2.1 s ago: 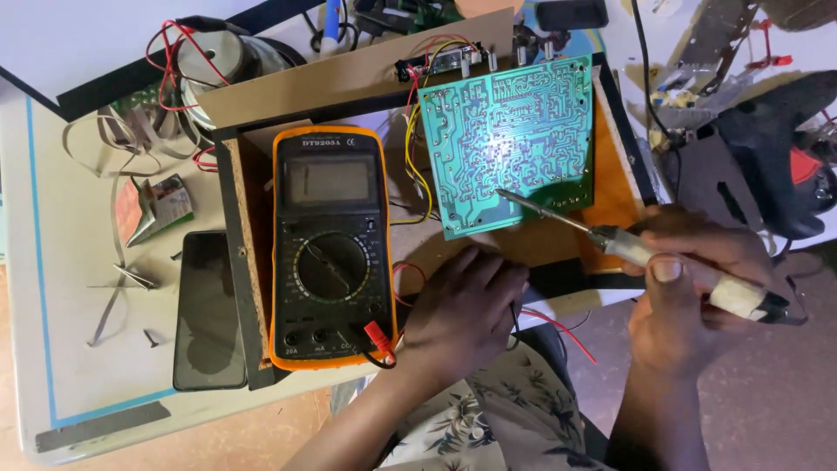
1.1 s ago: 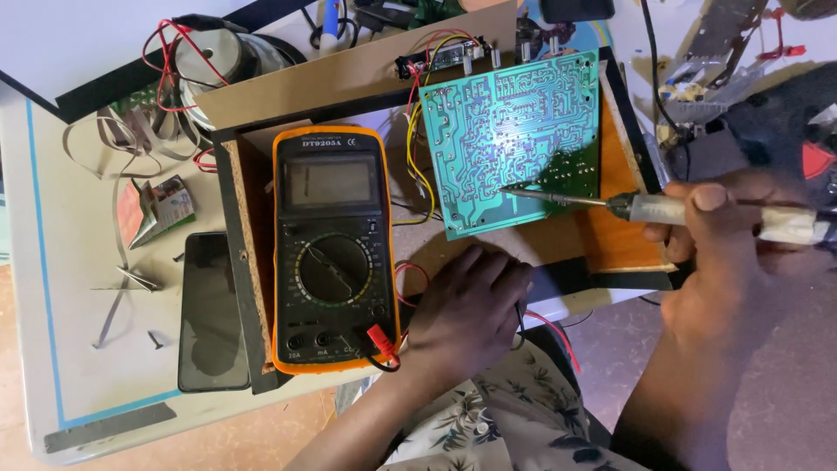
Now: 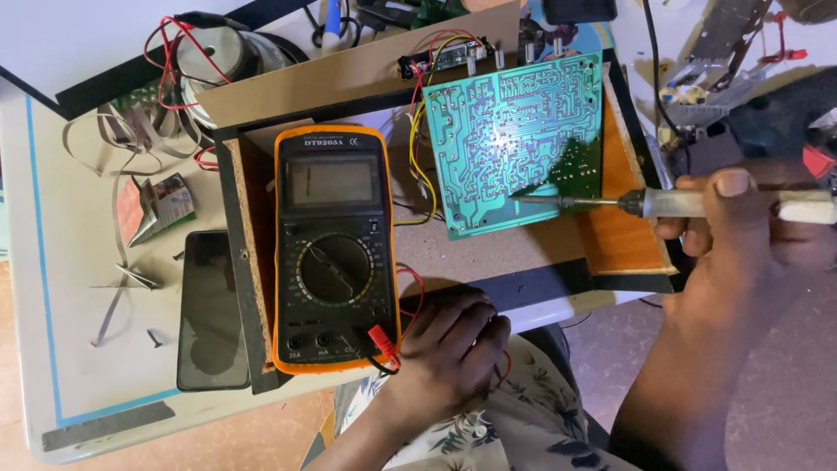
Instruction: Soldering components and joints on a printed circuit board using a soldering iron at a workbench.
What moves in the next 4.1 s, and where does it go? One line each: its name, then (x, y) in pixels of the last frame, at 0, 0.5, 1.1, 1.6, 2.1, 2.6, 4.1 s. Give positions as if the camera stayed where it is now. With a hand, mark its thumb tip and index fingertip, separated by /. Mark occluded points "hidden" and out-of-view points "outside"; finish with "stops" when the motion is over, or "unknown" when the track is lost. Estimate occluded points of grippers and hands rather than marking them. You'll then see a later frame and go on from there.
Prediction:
right hand: (720, 166)/(707, 195) (726, 169)/(693, 187) (689, 173)/(687, 186) (695, 179)/(684, 191) (697, 179)/(687, 195) (732, 179)/(717, 198) (706, 181)/(692, 196)

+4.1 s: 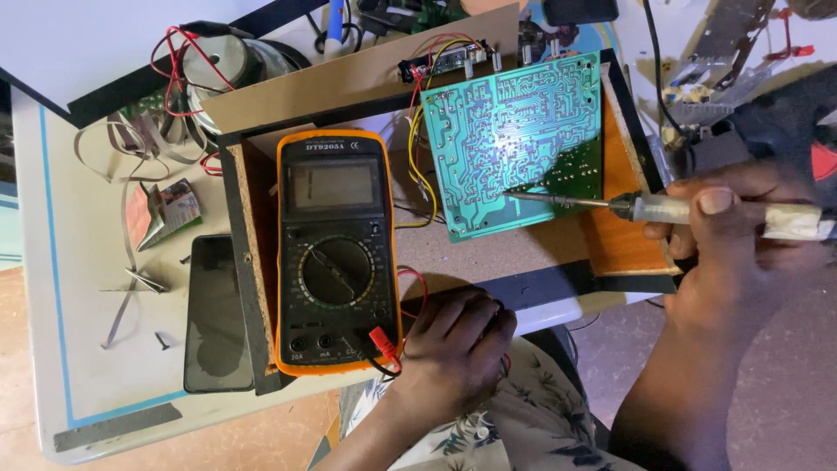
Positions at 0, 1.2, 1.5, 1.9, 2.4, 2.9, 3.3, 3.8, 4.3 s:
soldering iron: (671, 211) (649, 217) (649, 216) (649, 221) (649, 218) (651, 220) (652, 219) (652, 217) (694, 234)
thin black wire: hidden hidden hidden hidden (468, 343) (476, 329) (478, 324) (481, 318) (476, 314)
left hand: (486, 335)/(508, 315) (487, 338)/(506, 314) (487, 339)/(506, 315) (485, 337)/(507, 314) (461, 296)/(464, 250) (449, 254)/(431, 197) (447, 239)/(435, 184) (459, 231)/(435, 188) (467, 238)/(438, 193)
right hand: (703, 180)/(690, 195) (667, 204)/(658, 192) (665, 203)/(656, 194) (663, 205)/(656, 192) (667, 207)/(654, 195) (659, 207)/(654, 198) (663, 200)/(651, 198) (663, 207)/(654, 196) (716, 251)/(696, 202)

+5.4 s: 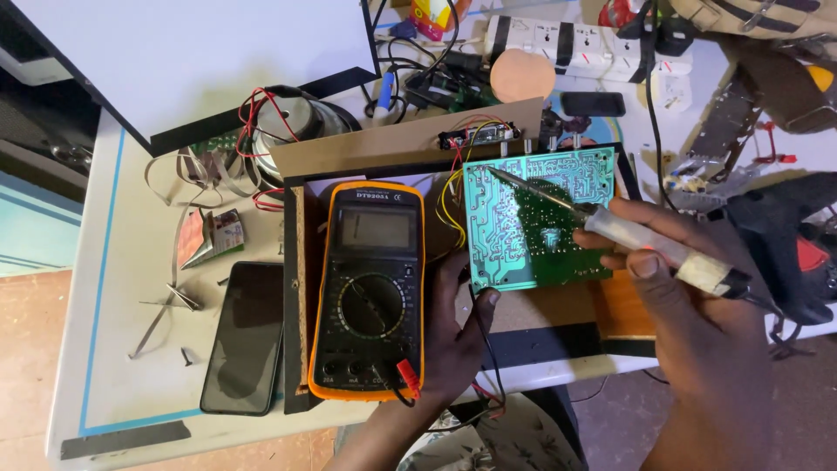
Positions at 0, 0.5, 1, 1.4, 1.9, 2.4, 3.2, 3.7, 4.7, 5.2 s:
soldering iron: (628, 234) (621, 234) (624, 236) (618, 238) (621, 236) (621, 240) (617, 240) (618, 241) (724, 254) (710, 266)
right hand: (639, 250)/(619, 208) (628, 252)/(608, 210) (634, 261)/(614, 209) (625, 265)/(602, 214) (628, 261)/(609, 212) (627, 264)/(604, 215) (628, 261)/(604, 215) (627, 266)/(602, 216) (733, 268)/(733, 224) (717, 271)/(714, 239)

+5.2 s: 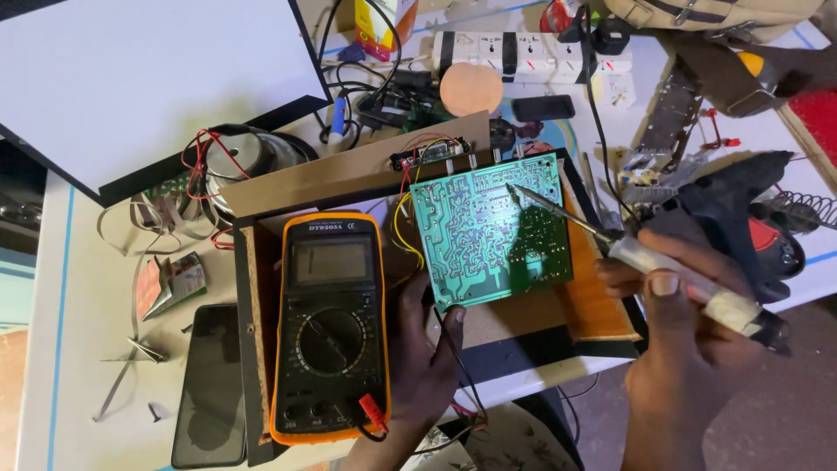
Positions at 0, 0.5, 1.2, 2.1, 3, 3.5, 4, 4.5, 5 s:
soldering iron: (651, 264) (641, 248) (636, 245) (637, 245) (639, 248) (596, 256) stops
right hand: (656, 270)/(653, 237) (643, 259)/(642, 224) (637, 258)/(634, 221) (640, 260)/(637, 225) (641, 261)/(636, 225) (599, 278)/(583, 230) (599, 275)/(583, 228) (607, 277)/(589, 227) (607, 277)/(589, 229)

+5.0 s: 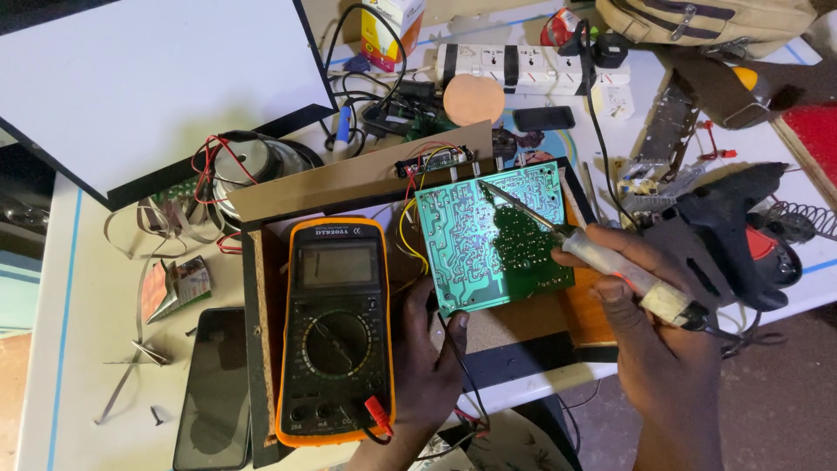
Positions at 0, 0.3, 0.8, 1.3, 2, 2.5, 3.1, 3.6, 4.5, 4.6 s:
soldering iron: (599, 258) (597, 260) (597, 259) (598, 259) (601, 257) (601, 256) (601, 257) (644, 285) (631, 359) (636, 360)
right hand: (608, 281)/(590, 235) (605, 282)/(588, 234) (605, 282)/(588, 233) (606, 279)/(589, 231) (609, 276)/(591, 231) (608, 275)/(592, 232) (608, 278)/(593, 233) (650, 303)/(645, 259) (621, 367)/(631, 333) (623, 365)/(638, 335)

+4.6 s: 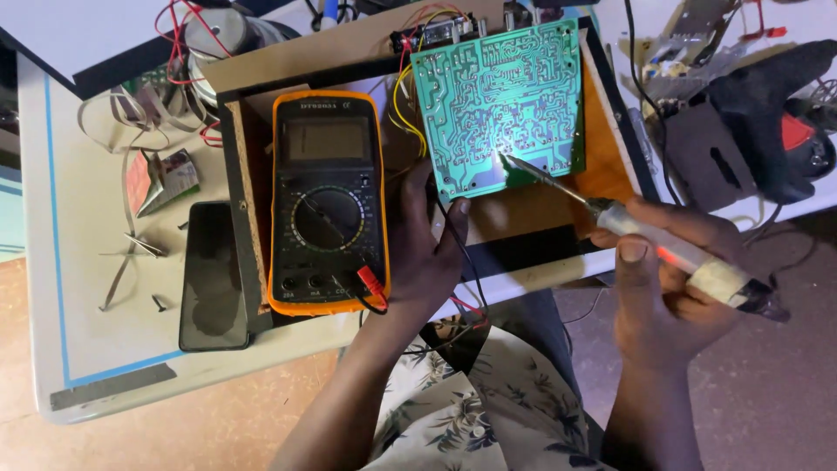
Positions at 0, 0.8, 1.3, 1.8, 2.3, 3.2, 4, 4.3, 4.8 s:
soldering iron: (643, 237) (640, 219) (644, 203) (650, 174) stops
thin black wire: (469, 264) (467, 254) (461, 247) (459, 247) (457, 243) (458, 243) (459, 247) stops
right hand: (629, 240)/(649, 214) (622, 221)/(639, 194) (629, 202)/(643, 179) (654, 152)/(657, 156) (651, 157)/(652, 152) (656, 151)/(649, 149) (651, 154)/(654, 152) (650, 163)/(651, 156) (649, 161)/(646, 151)

